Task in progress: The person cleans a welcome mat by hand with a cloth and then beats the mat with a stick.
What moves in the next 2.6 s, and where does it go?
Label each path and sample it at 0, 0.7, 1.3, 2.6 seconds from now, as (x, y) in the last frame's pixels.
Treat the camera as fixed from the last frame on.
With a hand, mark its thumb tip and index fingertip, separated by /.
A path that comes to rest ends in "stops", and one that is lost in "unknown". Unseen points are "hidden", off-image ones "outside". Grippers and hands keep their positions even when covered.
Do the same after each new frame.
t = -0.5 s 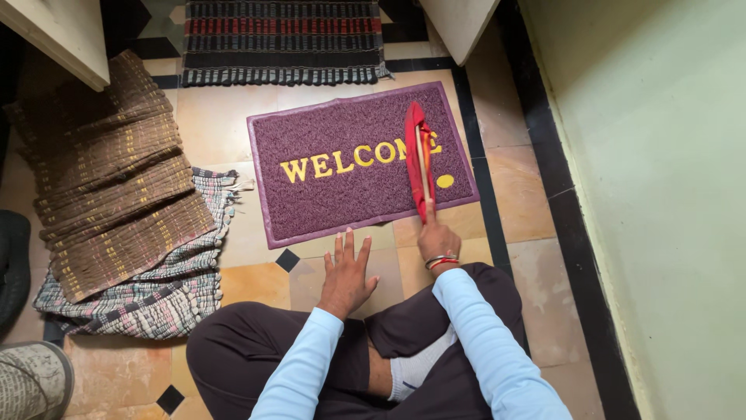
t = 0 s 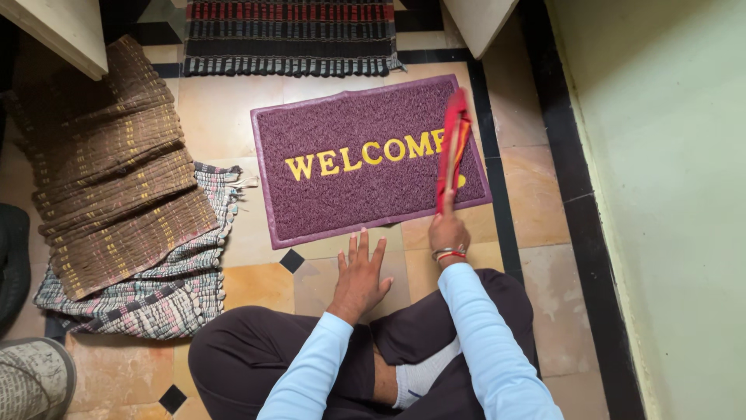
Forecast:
stick wrapped in red cloth: (452, 152) (393, 149) (366, 154) (317, 188)
left hand: (391, 282)/(381, 237) (392, 284)/(383, 239) (393, 283)/(385, 240) (375, 258)/(365, 223)
right hand: (435, 216)/(447, 188) (417, 214)/(422, 184) (404, 213)/(404, 185) (370, 227)/(365, 209)

